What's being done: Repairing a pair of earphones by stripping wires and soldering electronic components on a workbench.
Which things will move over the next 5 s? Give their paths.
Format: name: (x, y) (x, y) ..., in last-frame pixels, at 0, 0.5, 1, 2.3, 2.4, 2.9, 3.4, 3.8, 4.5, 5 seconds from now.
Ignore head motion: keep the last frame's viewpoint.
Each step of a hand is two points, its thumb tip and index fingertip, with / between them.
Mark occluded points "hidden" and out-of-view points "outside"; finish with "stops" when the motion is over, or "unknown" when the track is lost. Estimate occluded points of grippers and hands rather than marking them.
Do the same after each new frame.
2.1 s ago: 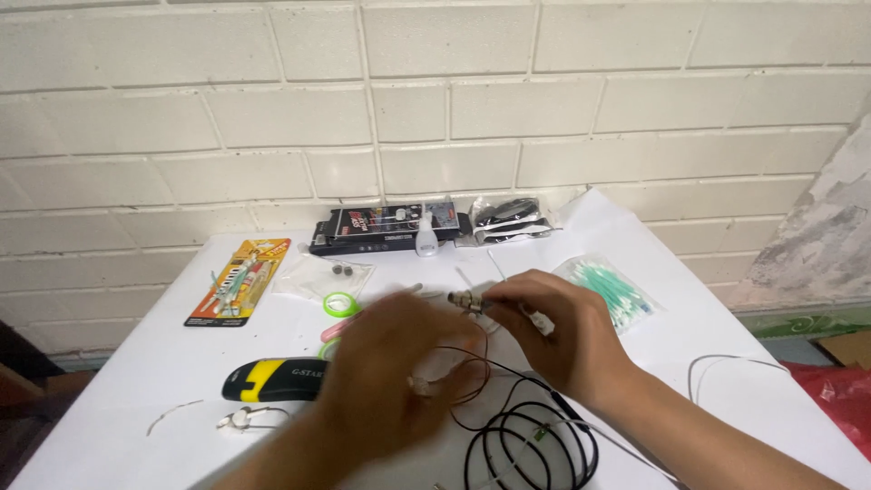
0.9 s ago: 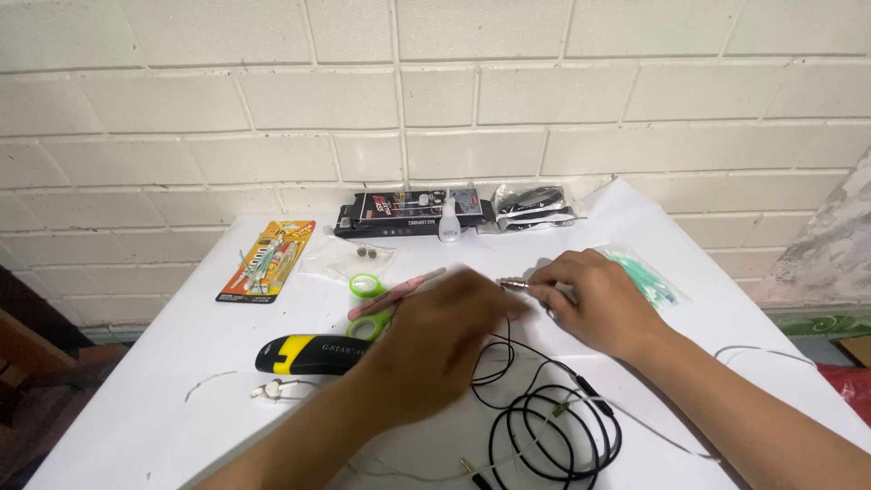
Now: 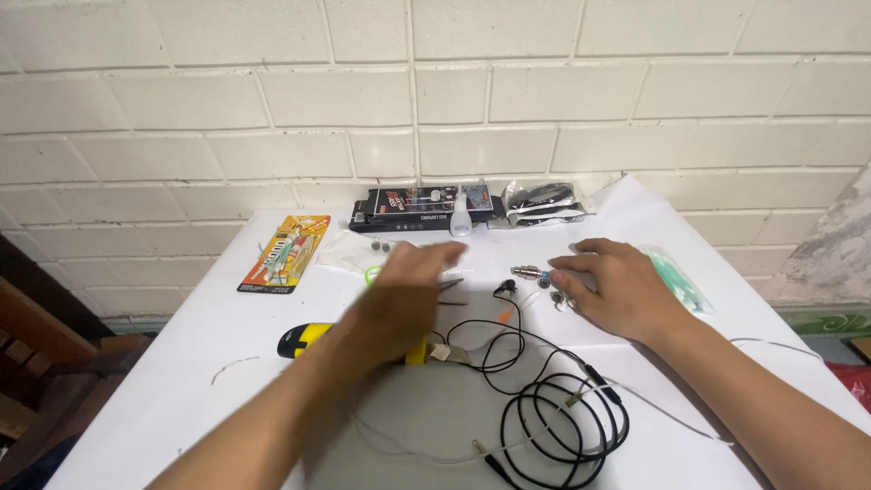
metal soldering tip with blue sleeve: (531, 274) (533, 266) (535, 275) (474, 268) (474, 270) hidden hidden hidden hidden hidden
green cotton swab: hidden hidden hidden (596, 259) (595, 259) (493, 263) (508, 292) (521, 301) (501, 308) (511, 298)
white earbud with wire: hidden hidden hidden (569, 319) (569, 319) (556, 316) (542, 313) (549, 316) (536, 306) (541, 293)
left hand: (441, 277)/(459, 254) (442, 299)/(444, 288) (443, 293)/(441, 283) (462, 273)/(475, 258) (462, 277)/(470, 257) (495, 286)/(524, 258) (488, 281)/(511, 270) (501, 295)/(519, 283) (518, 306)/(514, 283) (498, 293)/(498, 286)
right hand: (551, 273)/(553, 264) (556, 279)/(556, 266) (556, 286)/(554, 277) (570, 281)/(573, 239) (569, 284)/(571, 240) (545, 302)/(537, 262) (547, 325)/(551, 285) (552, 334)/(555, 311) (546, 309)/(539, 298) (551, 301)/(558, 259)

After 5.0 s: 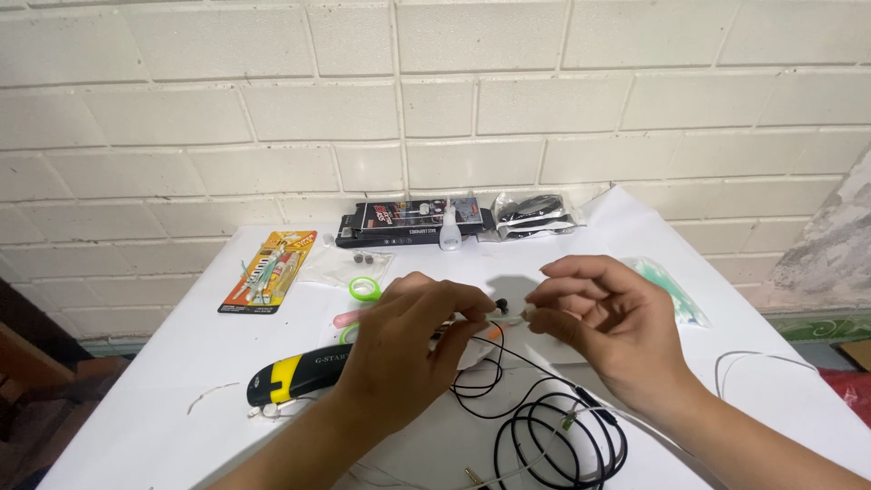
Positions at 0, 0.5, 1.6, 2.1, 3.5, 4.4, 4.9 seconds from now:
green cotton swab: (495, 320) hidden (498, 310) (486, 291) (497, 316) (509, 303) (504, 309)
white earbud with wire: (528, 312) (532, 301) (519, 305) (534, 293) (520, 304) (520, 290) (516, 301)
left hand: (482, 315)/(482, 308) (473, 304)/(483, 290) (494, 316)/(490, 315) (469, 307)/(474, 307) (491, 320)/(488, 314) (486, 310)/(495, 304) (490, 308)/(491, 310)
right hand: (537, 321)/(543, 277) (541, 311)/(542, 264) (535, 314)/(544, 272) (544, 303)/(546, 256) (535, 317)/(522, 294) (529, 304)/(518, 275) (524, 313)/(512, 292)

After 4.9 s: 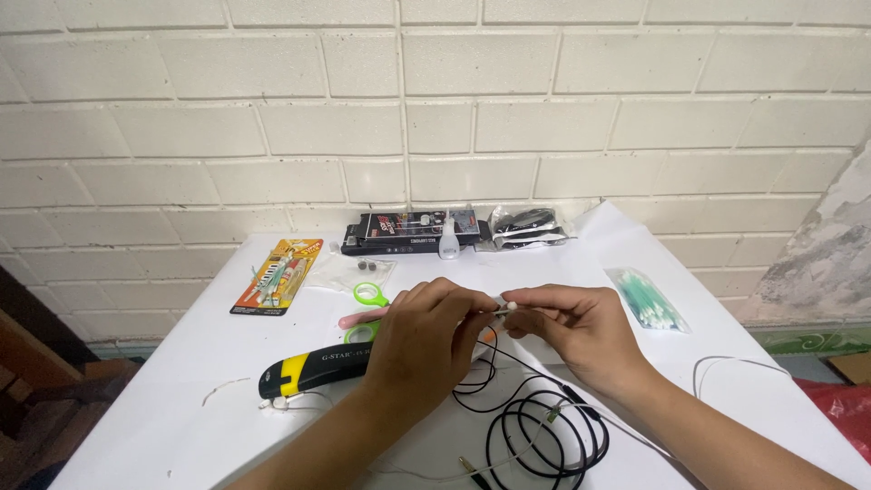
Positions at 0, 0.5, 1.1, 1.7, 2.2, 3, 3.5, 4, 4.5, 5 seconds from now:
green cotton swab: (497, 312) (486, 313) (498, 314) (504, 316) (501, 313) (495, 312) (502, 312) (502, 304) (505, 303) (505, 295)
white earbud with wire: (509, 306) (513, 305) (515, 307) (524, 315) (532, 304) (537, 300) (536, 302) (539, 296) (535, 297) (542, 288)
left hand: (484, 311)/(485, 312) (503, 330)/(488, 304) (487, 310)/(471, 335) (488, 314)/(474, 338) (488, 322)/(482, 317) (496, 326)/(485, 305) (480, 312)/(478, 323) (477, 312)/(479, 307) (476, 303)/(476, 308) (469, 296)/(470, 293)
right hand: (516, 317)/(505, 297) (519, 310)/(513, 304) (519, 316)/(509, 301) (519, 325)/(523, 311) (523, 319)/(523, 291) (528, 312)/(527, 291) (527, 313)/(527, 294) (529, 310)/(531, 285) (529, 312)/(529, 286) (545, 298)/(539, 272)

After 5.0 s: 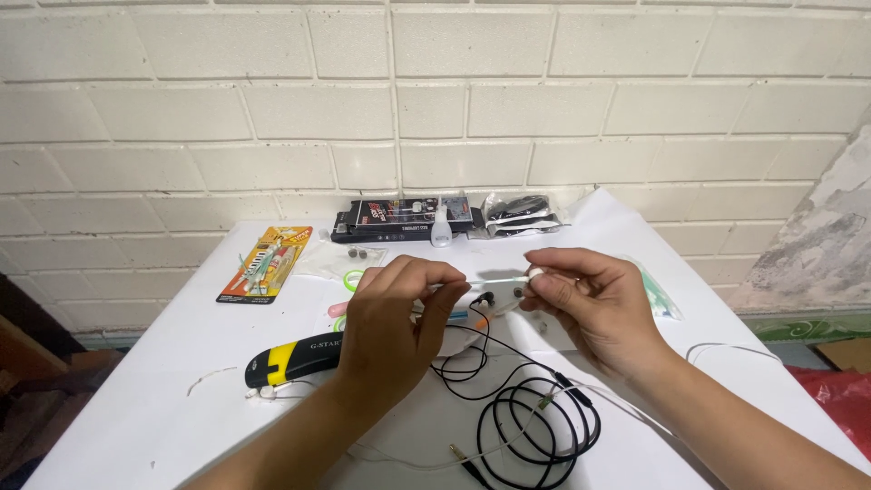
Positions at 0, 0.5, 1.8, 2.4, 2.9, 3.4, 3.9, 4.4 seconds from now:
green cotton swab: (497, 280) (496, 287) (495, 297) (480, 309) (495, 301) (495, 302) (494, 297) (488, 287)
white earbud with wire: (535, 274) (529, 283) (520, 297) (519, 301) (519, 296) (518, 293) (519, 289) (516, 282)
left hand: (460, 282)/(462, 279) (463, 287)/(465, 283) (467, 297)/(473, 292) (490, 316)/(477, 299) (478, 308)/(472, 315) (475, 306)/(468, 322) (477, 308)/(469, 314) (469, 301)/(469, 293)
right hand: (538, 283)/(531, 258) (533, 296)/(528, 274) (515, 312)/(509, 285) (510, 317)/(500, 290) (512, 316)/(503, 287) (528, 299)/(525, 266) (522, 297)/(515, 286) (527, 281)/(521, 291)

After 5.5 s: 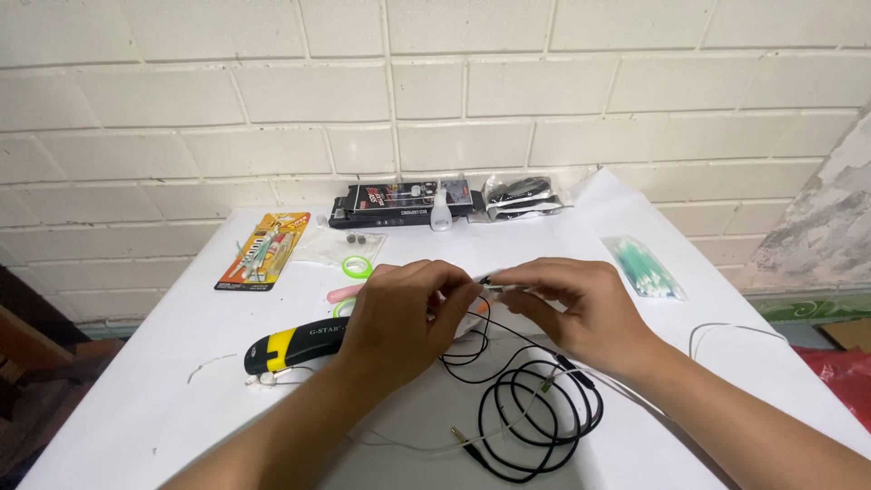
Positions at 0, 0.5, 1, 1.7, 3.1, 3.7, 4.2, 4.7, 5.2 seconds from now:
green cotton swab: (490, 286) (415, 250) (335, 257) hidden (325, 267) stops
white earbud with wire: (504, 287) (556, 253) (537, 316) (537, 316) (537, 316) (537, 316) (537, 316) (537, 316) (513, 331)
left hand: (471, 283)/(470, 288) (393, 236)/(393, 239) (315, 261)/(318, 256) (499, 363)/(501, 357) (499, 345)/(501, 333) (506, 436)/(508, 423) (500, 383)/(498, 373) (494, 340)/(493, 323) (503, 331)/(501, 319)
right hand: (506, 304)/(490, 272) (544, 260)/(539, 239) (555, 290)/(556, 279) (530, 321)/(578, 324) (532, 325)/(525, 324) (546, 290)/(531, 277) (539, 305)/(521, 285) (521, 307)/(508, 295) (518, 336)/(511, 270)

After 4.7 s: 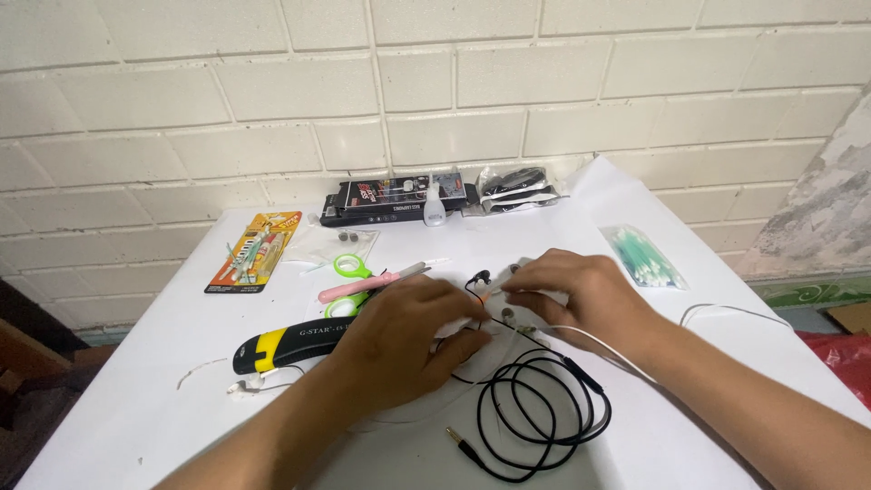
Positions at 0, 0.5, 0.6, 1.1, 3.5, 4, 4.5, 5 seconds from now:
white earbud with wire: (508, 313) (507, 325) (509, 327) (520, 353) hidden hidden hidden hidden
small orange piece: (482, 295) (482, 295) (482, 295) (482, 295) (482, 295) (487, 287) (493, 279) (499, 270)
left hand: (489, 334)/(488, 317) (495, 325)/(493, 313) (499, 331)/(497, 317) (512, 349)/(508, 350) unknown
right hand: (517, 300)/(503, 288) (513, 329)/(505, 262) (518, 333)/(513, 263) (531, 359)/(538, 326) (503, 297)/(499, 293) (484, 305)/(481, 306) (483, 314)/(478, 316) (498, 279)/(494, 265)

